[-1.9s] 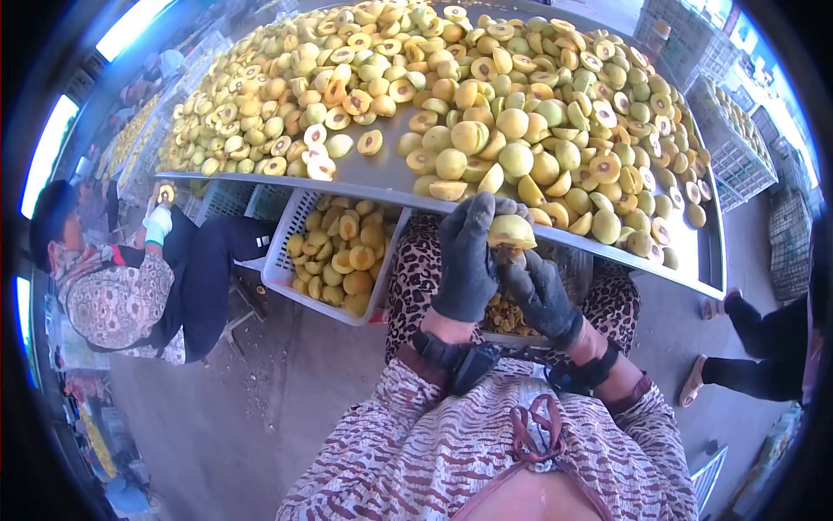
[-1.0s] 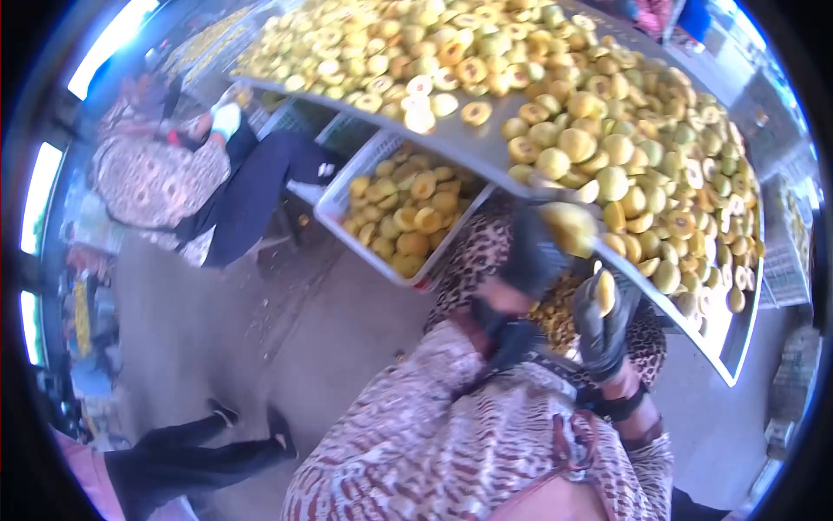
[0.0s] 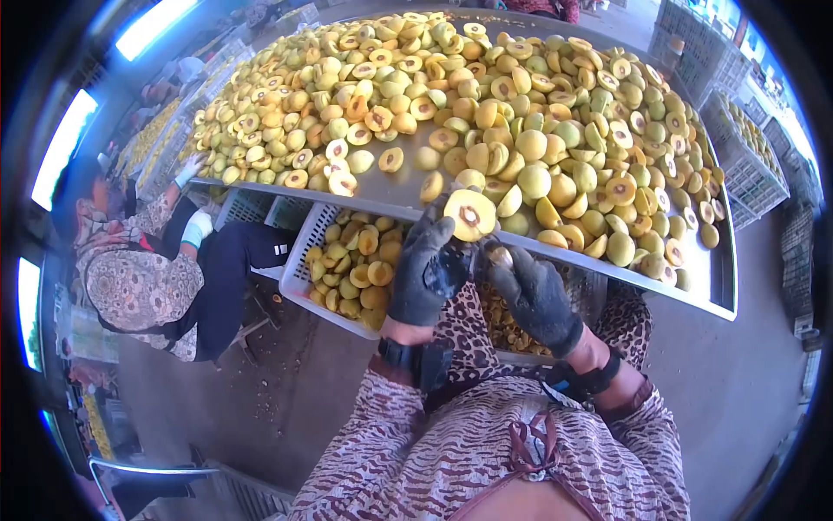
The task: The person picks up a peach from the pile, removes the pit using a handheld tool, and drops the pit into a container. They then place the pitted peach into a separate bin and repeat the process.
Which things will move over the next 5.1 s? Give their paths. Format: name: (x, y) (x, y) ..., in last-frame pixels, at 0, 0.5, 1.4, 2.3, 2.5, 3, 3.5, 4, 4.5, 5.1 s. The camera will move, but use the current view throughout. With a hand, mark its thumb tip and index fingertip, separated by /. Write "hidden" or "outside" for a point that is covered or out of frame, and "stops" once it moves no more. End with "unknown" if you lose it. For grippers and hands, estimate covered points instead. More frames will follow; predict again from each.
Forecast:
wooden-handled pitting tool: (500, 255) (499, 253) (518, 273) (530, 289) (517, 286) (497, 299) (475, 313) (537, 271) (593, 229) (547, 279)
yellow peach half: (469, 215) (488, 240) (501, 266) (519, 274) (512, 262) (527, 284) (435, 270) hidden hidden hidden
yellow peach half: hidden (413, 172) (413, 172) (413, 172) (413, 172) (413, 172) (413, 172) (413, 172) (464, 181) (532, 247)
left hand: (451, 222)/(464, 191) (453, 228)/(487, 210) (469, 232)/(504, 241) (501, 231)/(520, 248) (472, 236)/(508, 239) (509, 231)/(536, 266) (391, 234)/(434, 250) (370, 188)/(363, 180) (466, 182)/(471, 164) (504, 232)/(528, 221)
right hand: (495, 271)/(506, 273) (492, 268)/(504, 265) (515, 287)/(529, 287) (531, 301)/(517, 319) (508, 293)/(497, 279) (532, 313)/(501, 273) (467, 332)/(461, 308) (532, 307)/(537, 310) (579, 238)/(571, 248) (542, 299)/(539, 293)

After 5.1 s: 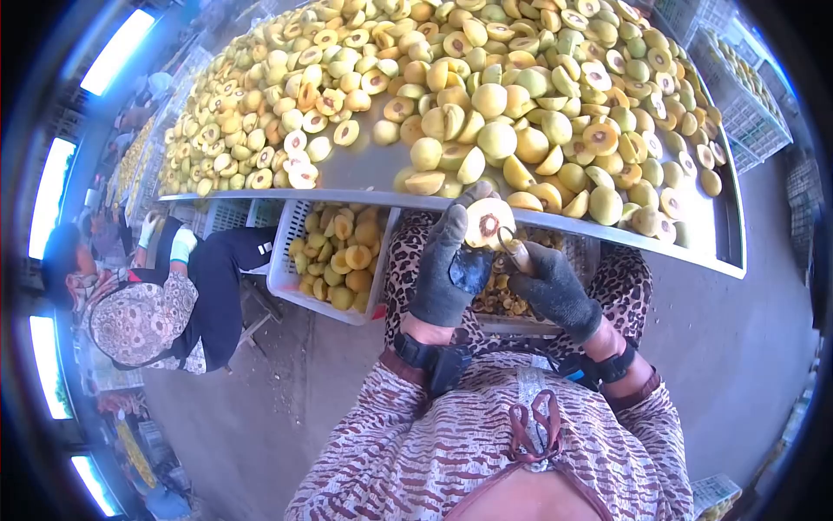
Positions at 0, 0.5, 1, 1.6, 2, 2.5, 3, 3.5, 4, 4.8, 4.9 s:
wooden-handled pitting tool: (517, 251) (504, 252) (507, 251) (485, 275) (468, 292) (445, 315) (548, 293) (557, 258) (546, 271) (535, 267) (535, 265)
yellow peach half: (488, 223) (491, 231) (496, 234) (511, 291) (471, 322) (382, 275) hidden hidden hidden hidden hidden
yellow peach half: hidden hidden hidden hidden hidden hidden hidden (541, 219) (546, 243) (523, 250) (525, 246)
left hand: (452, 210)/(484, 192) (453, 209)/(488, 199) (468, 211)/(495, 211) (524, 252)/(527, 259) (491, 298)/(486, 289) (320, 250)/(369, 261) (504, 147)/(516, 129) (523, 219)/(540, 190) (519, 210)/(562, 216) (496, 213)/(530, 226) (495, 209)/(531, 221)
right hand: (512, 275)/(509, 268) (489, 265)/(491, 259) (483, 264)/(485, 253) (489, 327)/(480, 297) (469, 333)/(450, 303) (444, 337)/(439, 326) (546, 296)/(552, 301) (534, 285)/(531, 282) (534, 288)/(534, 288) (523, 279)/(525, 282) (521, 272)/(523, 277)

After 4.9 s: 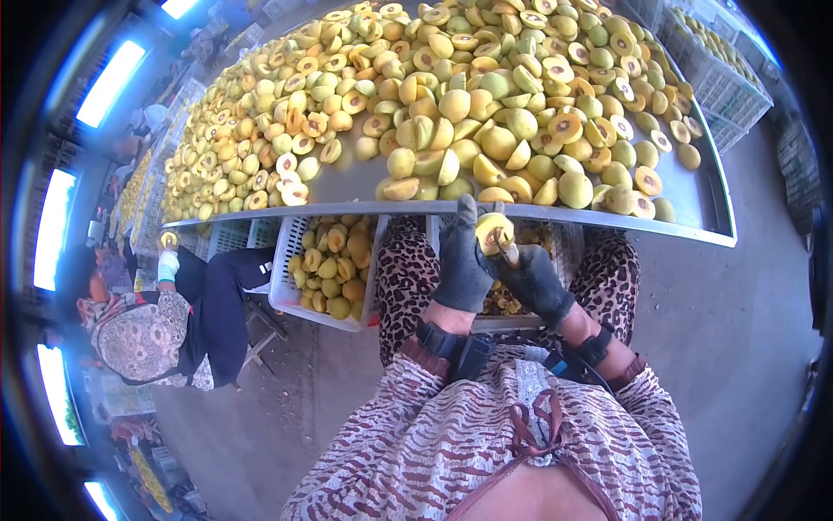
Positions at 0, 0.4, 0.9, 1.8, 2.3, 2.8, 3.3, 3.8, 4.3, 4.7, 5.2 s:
wooden-handled pitting tool: (509, 253) (507, 240) (502, 248) (495, 268) (507, 210) (505, 254) (486, 251) (488, 250) (491, 230) (464, 250) (432, 274)
yellow peach half: (401, 189) (401, 189) (401, 189) (401, 189) (466, 230) (484, 234) (463, 235) (471, 230) (450, 215) (422, 249) (357, 267)
left hand: (459, 201)/(498, 210) (470, 191)/(490, 194) (476, 181)/(502, 198) (357, 186)/(351, 187) (477, 264)/(468, 200) (455, 222)/(480, 201) (454, 232)/(468, 206) (429, 203)/(467, 211) (411, 182)/(456, 191) (400, 204)/(426, 217) (383, 266)/(399, 263)
right hand: (496, 261)/(500, 266) (488, 250)/(487, 251) (479, 268)/(474, 261) (490, 274)/(503, 279) (484, 226)/(481, 241) (502, 275)/(505, 272) (472, 269)/(475, 268) (475, 266)/(470, 256) (465, 249)/(464, 237) (444, 304)/(431, 268) (417, 323)/(403, 286)

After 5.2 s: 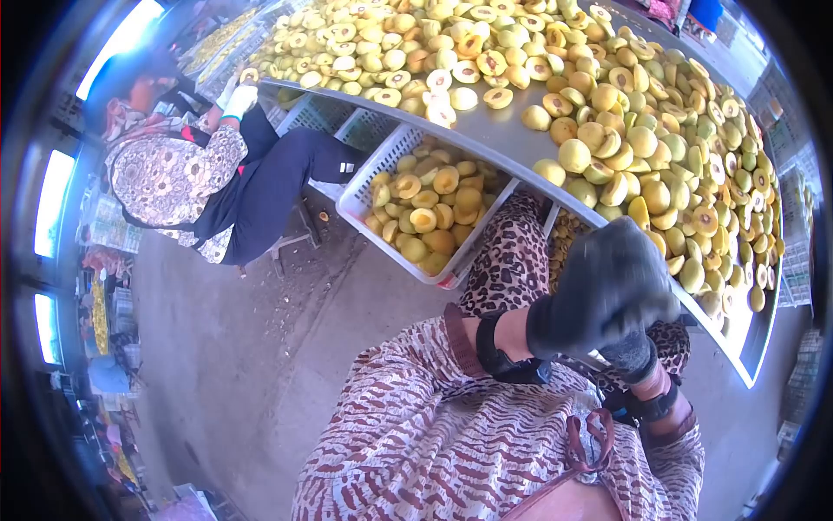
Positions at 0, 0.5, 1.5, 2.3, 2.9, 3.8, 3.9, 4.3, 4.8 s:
wooden-handled pitting tool: (595, 287) (561, 296) (613, 307) (628, 330) (604, 310) (637, 261) (640, 255) (662, 274) (663, 286)
white plastic basket: (424, 206) (424, 206) (422, 203) (424, 215) (415, 226) stops
yellow peach half: (588, 257) (508, 232) hidden hidden hidden hidden hidden hidden hidden
yellow peach half: (535, 117) (535, 117) (535, 117) (535, 117) (535, 117) (598, 174) (642, 227) (673, 259) (686, 274)
left hand: (667, 291)/(655, 288) (458, 186)/(511, 211) (396, 203)/(368, 199) (392, 252)/(394, 253) (350, 239)/(345, 239) (582, 153)/(587, 147) (624, 198)/(635, 193) (663, 242)/(675, 235) (687, 232)/(688, 259)
right hand: (571, 329)/(576, 287) (542, 324)/(539, 307) (598, 311)/(607, 317) (612, 335)/(618, 340) (600, 308)/(604, 310) (635, 273)/(633, 272) (637, 270)/(631, 273) (655, 285)/(645, 288) (662, 287)/(644, 295)

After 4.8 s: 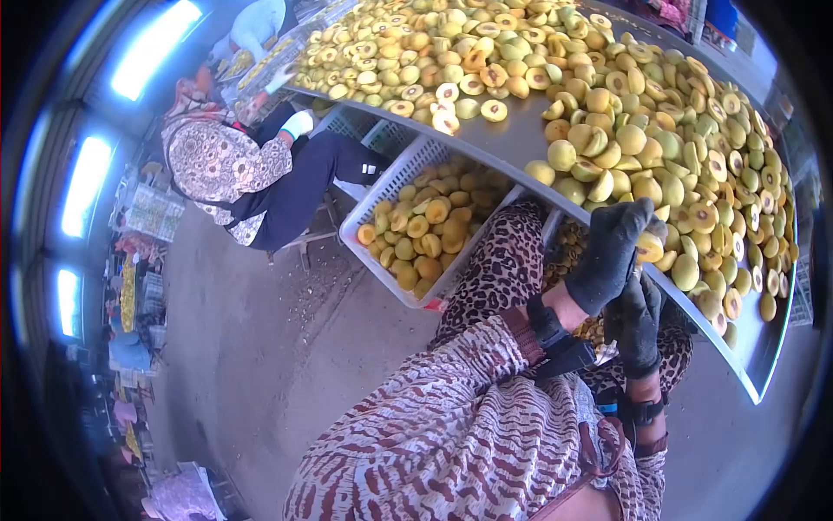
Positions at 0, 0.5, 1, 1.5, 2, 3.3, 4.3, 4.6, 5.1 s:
wooden-handled pitting tool: (636, 270) (595, 296) (633, 287) (654, 284) (660, 290) (626, 279) (603, 257) (598, 261) (608, 295)
yellow peach half: (648, 246) (485, 219) hidden hidden hidden hidden hidden hidden hidden
yellow peach half: hidden hidden hidden hidden hidden (631, 258) (598, 231) (597, 237) (619, 270)
left hand: (642, 201)/(655, 234) (473, 188)/(499, 206) (567, 154)/(570, 143) (615, 191)/(599, 185) (619, 213)/(612, 193) (622, 222)/(636, 239) (598, 217)/(597, 210) (577, 200)/(598, 215) (627, 235)/(630, 248)
right hand: (635, 269)/(617, 279) (594, 310)/(591, 317) (627, 289)/(612, 303) (648, 286)/(638, 291) (655, 296)/(644, 298) (608, 290)/(610, 272) (590, 269)/(590, 251) (586, 266)/(582, 266) (582, 300)/(579, 299)

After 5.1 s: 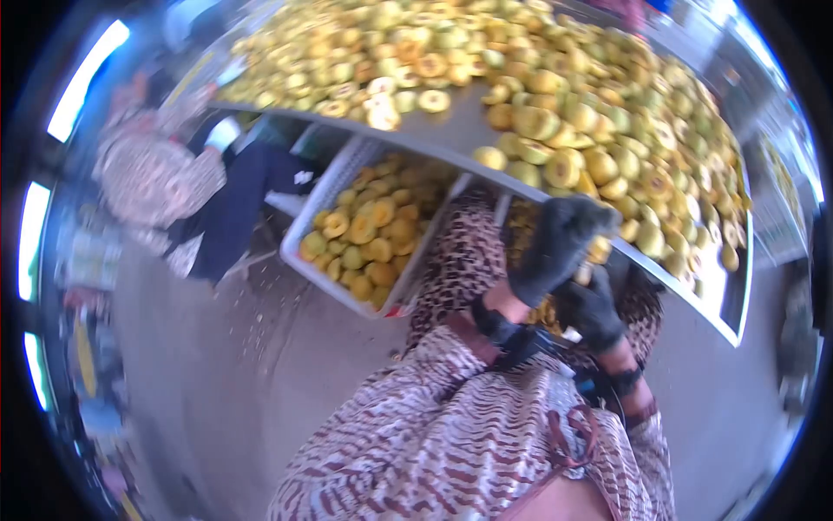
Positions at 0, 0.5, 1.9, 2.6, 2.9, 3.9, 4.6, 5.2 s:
wooden-handled pitting tool: (583, 272) hidden (601, 288) (610, 262) (619, 271) (594, 275) (595, 245) (584, 247)
yellow peach half: (597, 247) (621, 291) hidden hidden hidden hidden hidden hidden
left hand: (603, 212)/(605, 224) (645, 249)/(629, 264) (590, 136)/(595, 114) (607, 201)/(624, 208) (616, 215)/(629, 215) (575, 200)/(601, 200) (587, 197)/(605, 192) (583, 175)/(613, 202)
right hand: (558, 282)/(555, 281) (571, 310)/(570, 292) (592, 291)/(597, 300) (594, 272)/(591, 270) (607, 281)/(603, 283) (586, 287)/(589, 289) (579, 255)/(574, 256) (568, 261)/(564, 256)

